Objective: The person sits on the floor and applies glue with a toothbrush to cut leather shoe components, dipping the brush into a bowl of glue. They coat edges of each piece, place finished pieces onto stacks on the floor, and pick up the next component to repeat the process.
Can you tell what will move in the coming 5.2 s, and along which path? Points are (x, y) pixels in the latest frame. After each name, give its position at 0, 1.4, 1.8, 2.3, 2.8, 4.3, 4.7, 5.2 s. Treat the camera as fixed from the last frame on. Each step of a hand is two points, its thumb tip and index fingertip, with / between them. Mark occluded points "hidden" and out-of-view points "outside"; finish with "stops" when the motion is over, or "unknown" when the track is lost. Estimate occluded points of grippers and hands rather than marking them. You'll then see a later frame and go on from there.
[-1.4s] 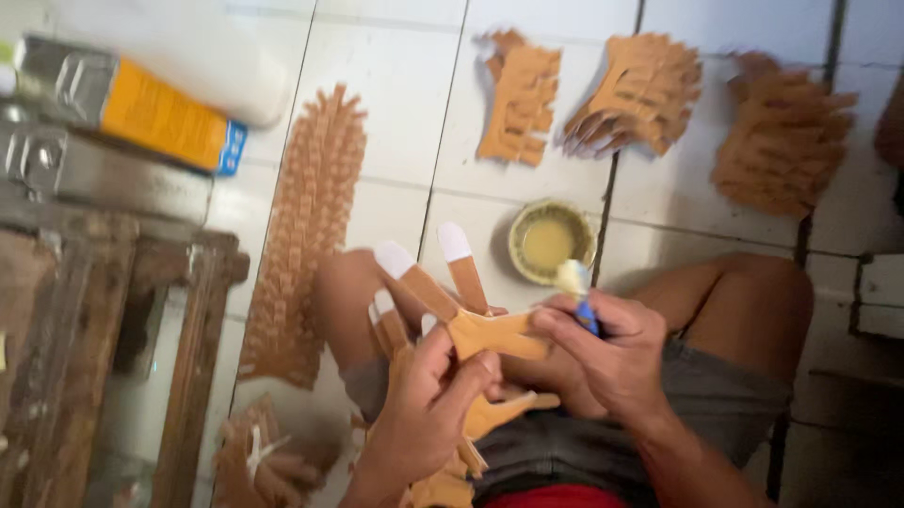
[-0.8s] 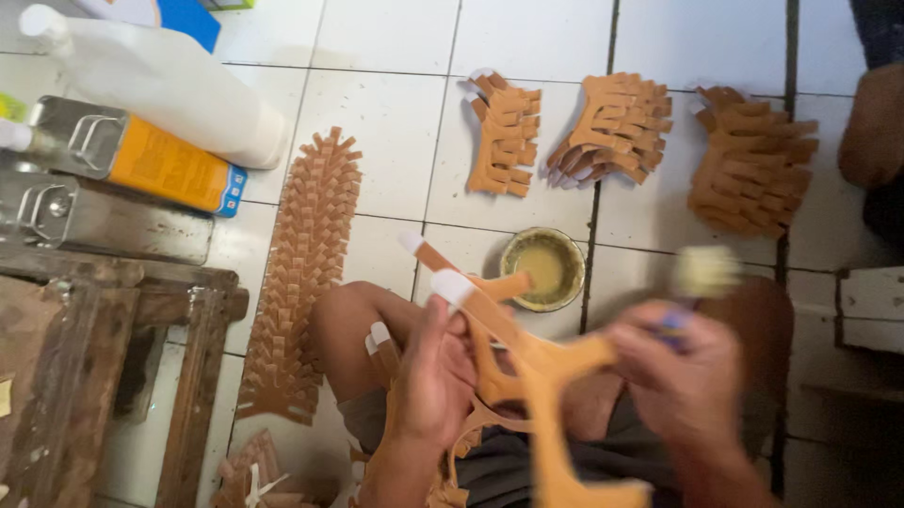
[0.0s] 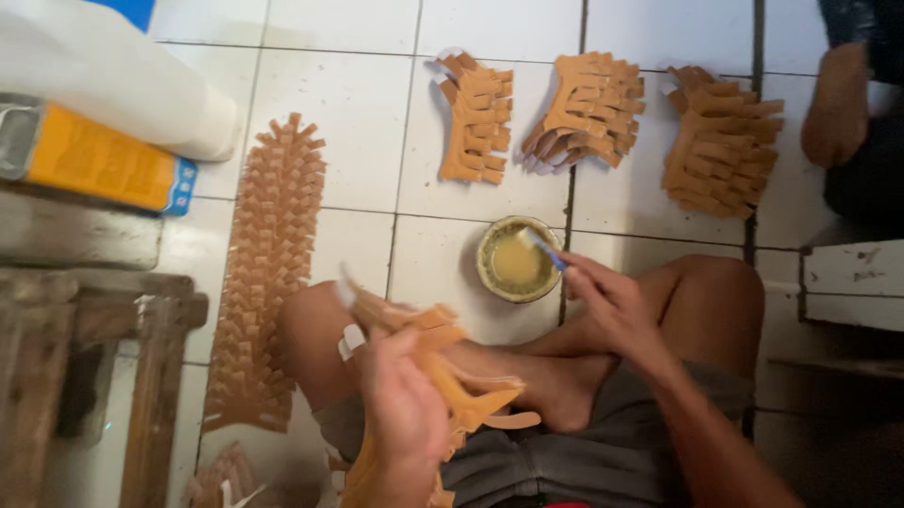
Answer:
blue toothbrush: (557, 260) (590, 354) (584, 336) (578, 338) (601, 344) (580, 331) (599, 346) (604, 330)
pair of tan leather sandal uppers: (431, 360) (474, 347) (505, 394) (513, 407) (505, 414) (496, 389) (501, 390) (497, 381)
left hand: (401, 334)/(405, 310) (434, 299)/(443, 286) (496, 354)/(494, 310) (504, 366)/(509, 327) (503, 370)/(511, 335) (483, 349)/(480, 303) (489, 351)/(483, 304) (482, 334)/(462, 282)
right hand: (567, 276)/(556, 258) (556, 363)/(555, 356) (604, 355)/(589, 324) (599, 353)/(587, 321) (612, 353)/(604, 319) (599, 346)/(588, 322) (613, 353)/(605, 321) (618, 346)/(611, 322)

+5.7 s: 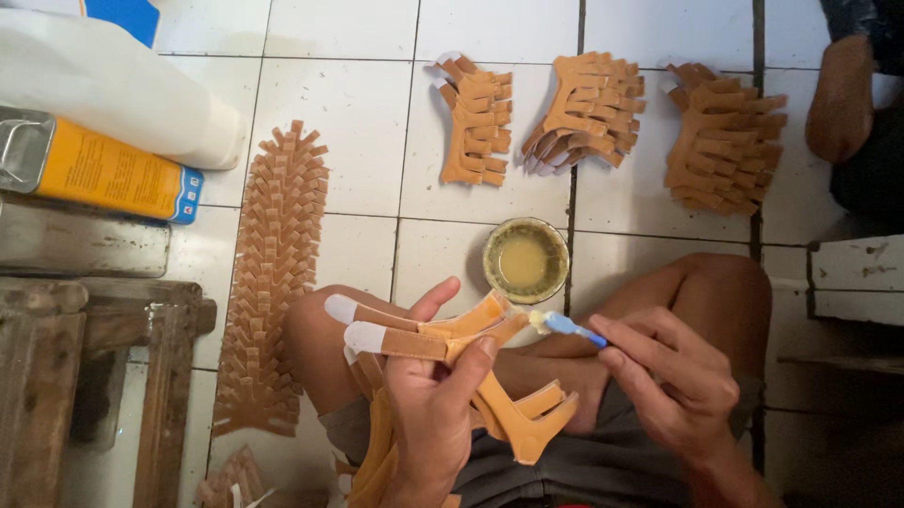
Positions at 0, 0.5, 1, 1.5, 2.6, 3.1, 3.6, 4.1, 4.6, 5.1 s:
blue toothbrush: (593, 337) (628, 316) (643, 287) (616, 363) (768, 244) (589, 338) (602, 327) (637, 309) (588, 351) (589, 309)
pair of tan leather sandal uppers: (489, 387) (469, 379) (462, 378) (495, 351) (329, 348) (439, 342) (442, 348) (415, 342) stops
left hand: (488, 343)/(456, 284) (485, 354)/(456, 286) (464, 340)/(439, 287) (468, 326)/(457, 277) (386, 358)/(369, 327) (502, 369)/(500, 328) (504, 384)/(506, 341) (481, 359)/(485, 317) (491, 360)/(497, 316) (480, 363)/(484, 320)
right hand: (609, 352)/(607, 319) (645, 327)/(644, 292) (653, 308)/(651, 281) (570, 366)/(564, 352) (788, 265)/(787, 268) (605, 349)/(599, 319) (617, 340)/(611, 307) (655, 323)/(649, 298) (606, 359)/(596, 331) (613, 331)/(603, 304)

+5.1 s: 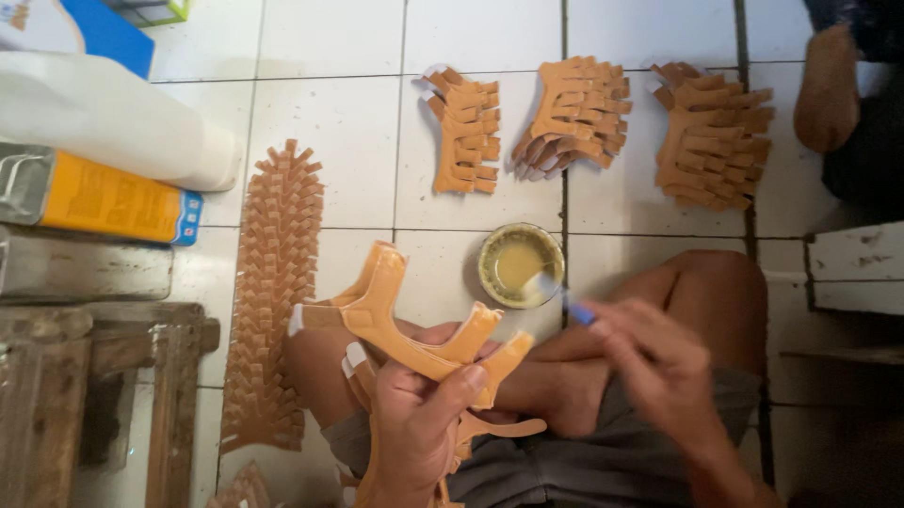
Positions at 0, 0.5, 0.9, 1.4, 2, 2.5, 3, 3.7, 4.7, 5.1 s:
blue toothbrush: (579, 312) (706, 279) (616, 303) (630, 277) (599, 305) (598, 293) (728, 262) (575, 331) (637, 290) (645, 270)
pair of tan leather sandal uppers: (408, 350) (390, 329) (409, 329) (369, 297) (388, 313) (387, 320) (392, 272) (440, 238) (406, 196) (419, 152)
left hand: (471, 371)/(475, 328) (420, 333)/(433, 304) (425, 339)/(446, 327) (423, 318)/(416, 290) (402, 325)/(412, 305) (414, 330)/(410, 305) (399, 273)/(409, 253) (439, 243)/(450, 235) (406, 197)/(414, 188) (420, 155)/(420, 143)
right hand: (603, 333)/(592, 307) (717, 289)/(701, 265) (634, 321)/(622, 300) (645, 295)/(637, 280) (612, 320)/(605, 298) (624, 319)/(614, 287) (736, 273)/(729, 261) (547, 326)/(557, 330) (619, 287)/(612, 281) (624, 273)/(610, 272)

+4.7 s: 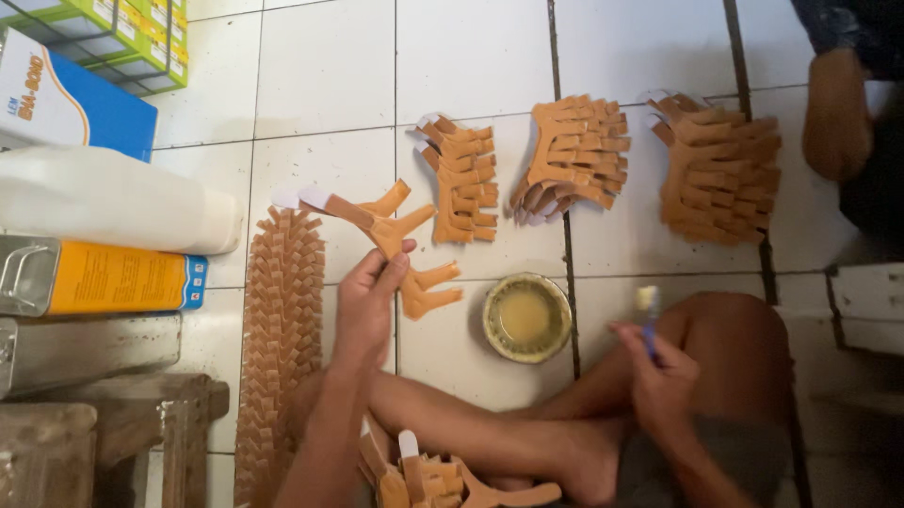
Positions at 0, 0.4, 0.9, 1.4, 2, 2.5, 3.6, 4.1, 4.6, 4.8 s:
blue toothbrush: (648, 336) (655, 311) (650, 315) (648, 318) (644, 315) (637, 300) (619, 298) stops
pair of tan leather sandal uppers: (400, 260) (413, 204) (434, 175) (436, 173) (439, 174) (436, 167) stops
pair of tan leather sandal uppers: hidden hidden hidden hidden hidden hidden (430, 490) outside outside outside
left hand: (401, 259)/(409, 247) (415, 206)/(415, 192) (433, 166)/(427, 153) (434, 167)/(423, 152) (433, 165)/(419, 159) (364, 332)/(360, 311) outside/(476, 495) outside outside outside
right hand: (630, 333)/(622, 325) (633, 315)/(619, 313) (629, 322)/(616, 318) (627, 326)/(615, 322) (623, 324)/(611, 319) (621, 311)/(605, 309) (609, 312)/(596, 315) stops

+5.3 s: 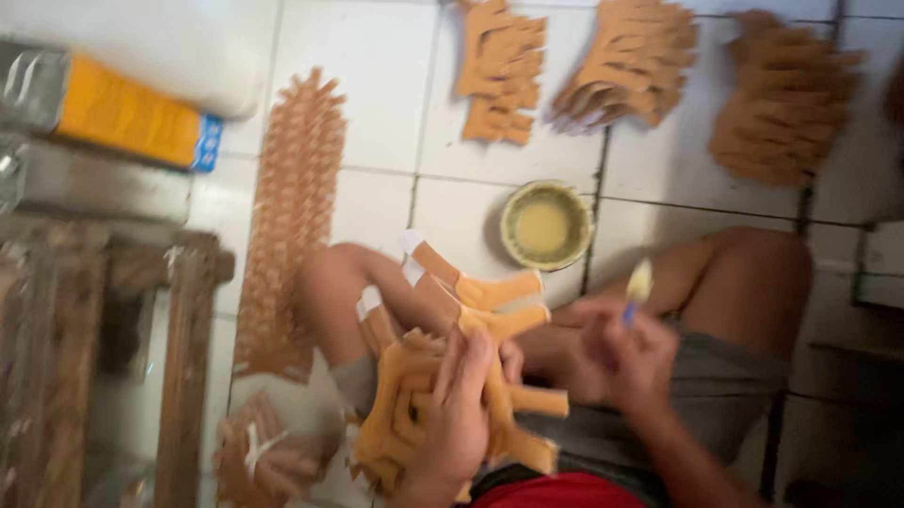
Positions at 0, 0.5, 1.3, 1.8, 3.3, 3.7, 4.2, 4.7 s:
blue toothbrush: (630, 312) (628, 346) (621, 316) (634, 313) (622, 280) (608, 299) (617, 311) (618, 303)
pair of tan leather sandal uppers: (489, 360) (520, 323) (518, 317) (494, 327) (520, 362) (527, 377) (522, 357) (525, 347)
left hand: (483, 336)/(504, 346) (502, 297)/(510, 309) (487, 296)/(514, 294) (437, 281)/(458, 282) (523, 320)/(535, 284) (529, 330)/(541, 292) (520, 310)/(512, 252) (522, 294)/(534, 269)
right hand: (607, 328)/(585, 316) (607, 366)/(591, 321) (574, 313)/(574, 307) (603, 307)/(585, 298) (634, 301)/(630, 266) (632, 315)/(625, 277) (637, 329)/(630, 297) (583, 317)/(586, 299)

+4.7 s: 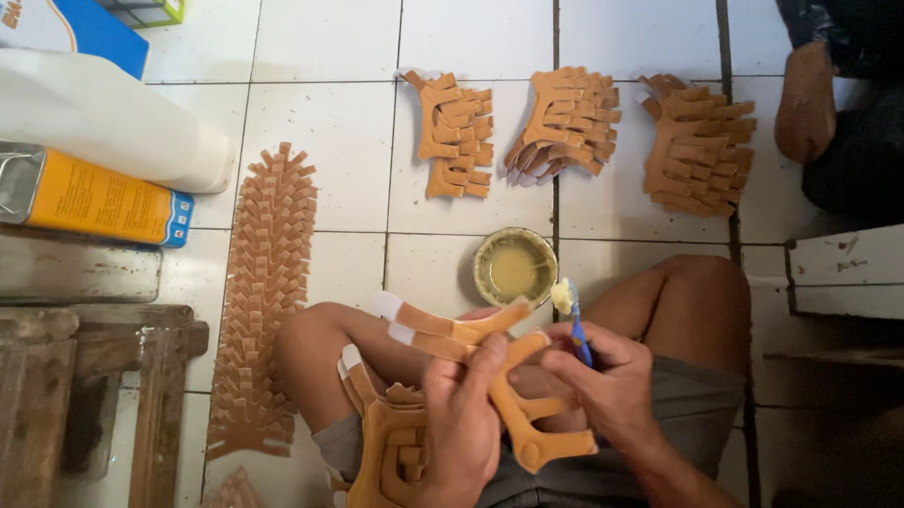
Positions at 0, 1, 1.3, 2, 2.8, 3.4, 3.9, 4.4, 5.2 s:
blue toothbrush: (581, 340) (569, 344) (571, 344) (598, 325) (570, 330) (574, 328) (589, 337) (581, 330) (599, 346)
pair of tan leather sandal uppers: (500, 391) (491, 388) (493, 390) (491, 347) (454, 350) (426, 355) (414, 353) (412, 358) (423, 356)
left hand: (491, 341)/(500, 316) (479, 337)/(459, 304) (487, 339)/(454, 297) (445, 316)/(434, 275) (505, 368)/(503, 347) (491, 369)/(493, 336) (482, 362)/(482, 319) (483, 367)/(474, 315) (491, 374)/(488, 327)
right hand: (551, 356)/(552, 339) (590, 356)/(581, 328) (596, 358)/(587, 327) (558, 355)/(551, 334) (545, 350)/(541, 322) (591, 347)/(581, 320) (609, 346)/(597, 318) (600, 350)/(592, 321) (612, 353)/(606, 325)

